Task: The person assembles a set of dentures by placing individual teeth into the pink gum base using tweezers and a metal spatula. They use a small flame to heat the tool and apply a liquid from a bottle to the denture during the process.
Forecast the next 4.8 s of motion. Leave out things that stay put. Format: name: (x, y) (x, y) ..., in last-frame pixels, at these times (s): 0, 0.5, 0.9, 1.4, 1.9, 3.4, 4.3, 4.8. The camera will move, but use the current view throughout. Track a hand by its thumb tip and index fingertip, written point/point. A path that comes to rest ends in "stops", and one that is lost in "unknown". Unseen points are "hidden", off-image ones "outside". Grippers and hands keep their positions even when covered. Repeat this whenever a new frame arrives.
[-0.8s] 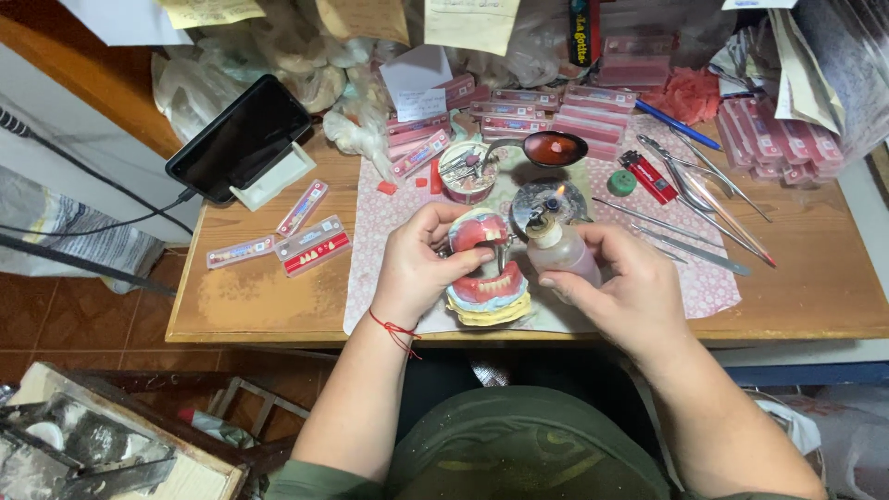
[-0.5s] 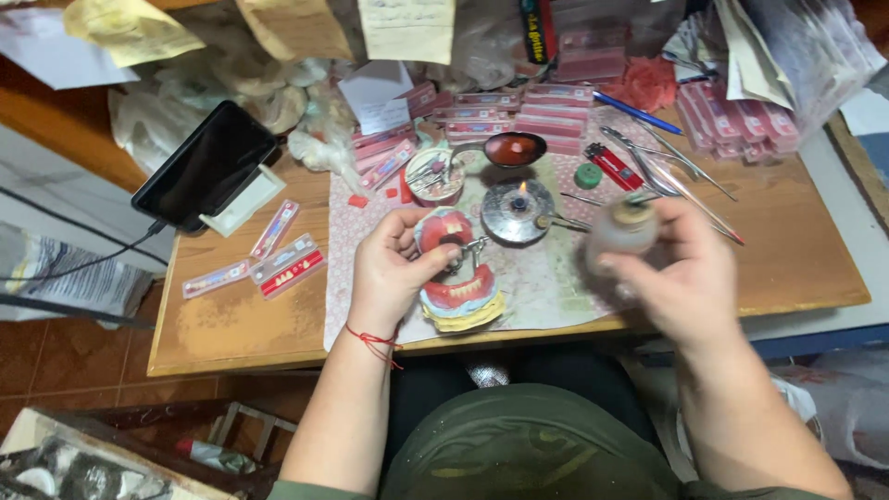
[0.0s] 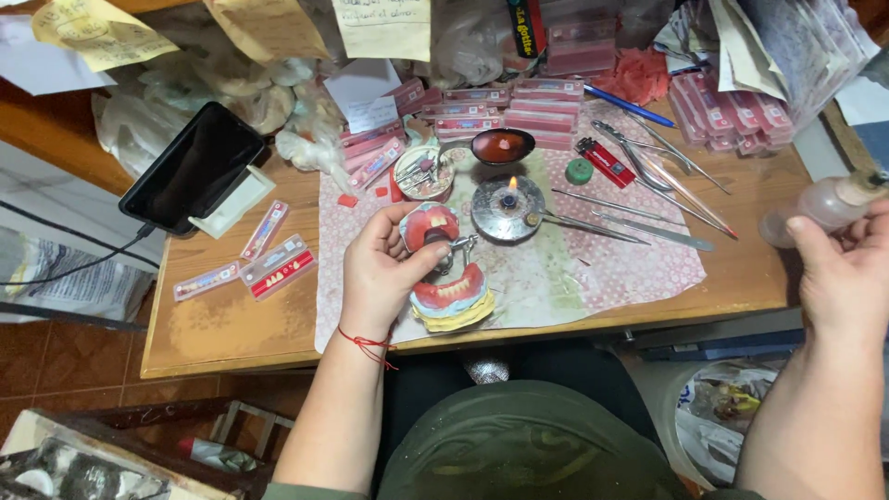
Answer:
translucent plastic torch bottle: (822, 207) (801, 217) (801, 217) hidden hidden hidden hidden hidden
left hand: (446, 251)/(422, 212) (436, 254)/(409, 202) (336, 268)/(324, 230) (196, 320)/(184, 307) (250, 274)/(252, 279) (217, 473)/(220, 456) outside outside

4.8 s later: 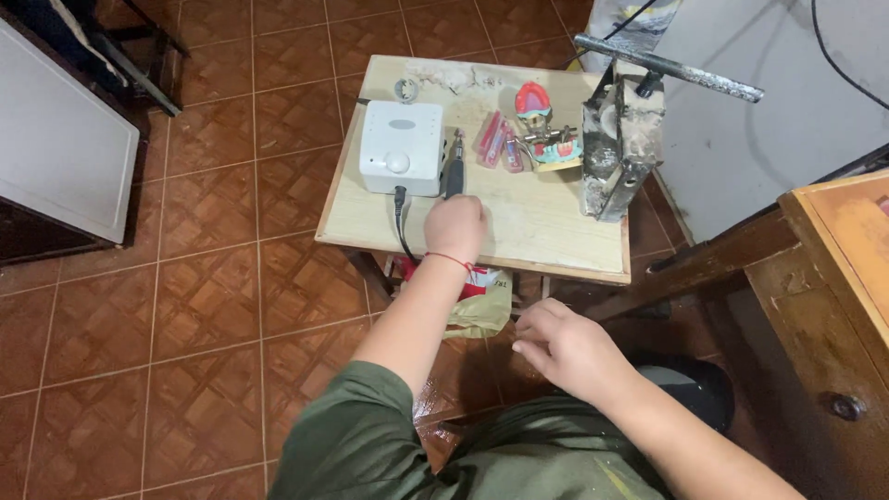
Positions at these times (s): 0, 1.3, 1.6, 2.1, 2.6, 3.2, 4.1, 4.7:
dark rotary handpiece with pink bur: (454, 178) (621, 312) (621, 344) (618, 345) (613, 334) (625, 356) (617, 354) (615, 353)
small artificial tooth: hidden hidden hidden hidden (567, 320) (585, 346) stops
left hand: (476, 214)/(475, 219) (437, 210)/(442, 206) (517, 262)/(518, 261) (575, 338)/(574, 329) (572, 321)/(568, 315) (592, 343)/(586, 335) (585, 339)/(581, 334) (585, 340)/(580, 336)
right hand: (519, 347)/(519, 328) (618, 279)/(600, 285) (597, 303)/(581, 333) (570, 332)/(575, 347) (589, 327)/(580, 327) (568, 348)/(593, 359) (568, 347)/(590, 357) (570, 346)/(590, 352)

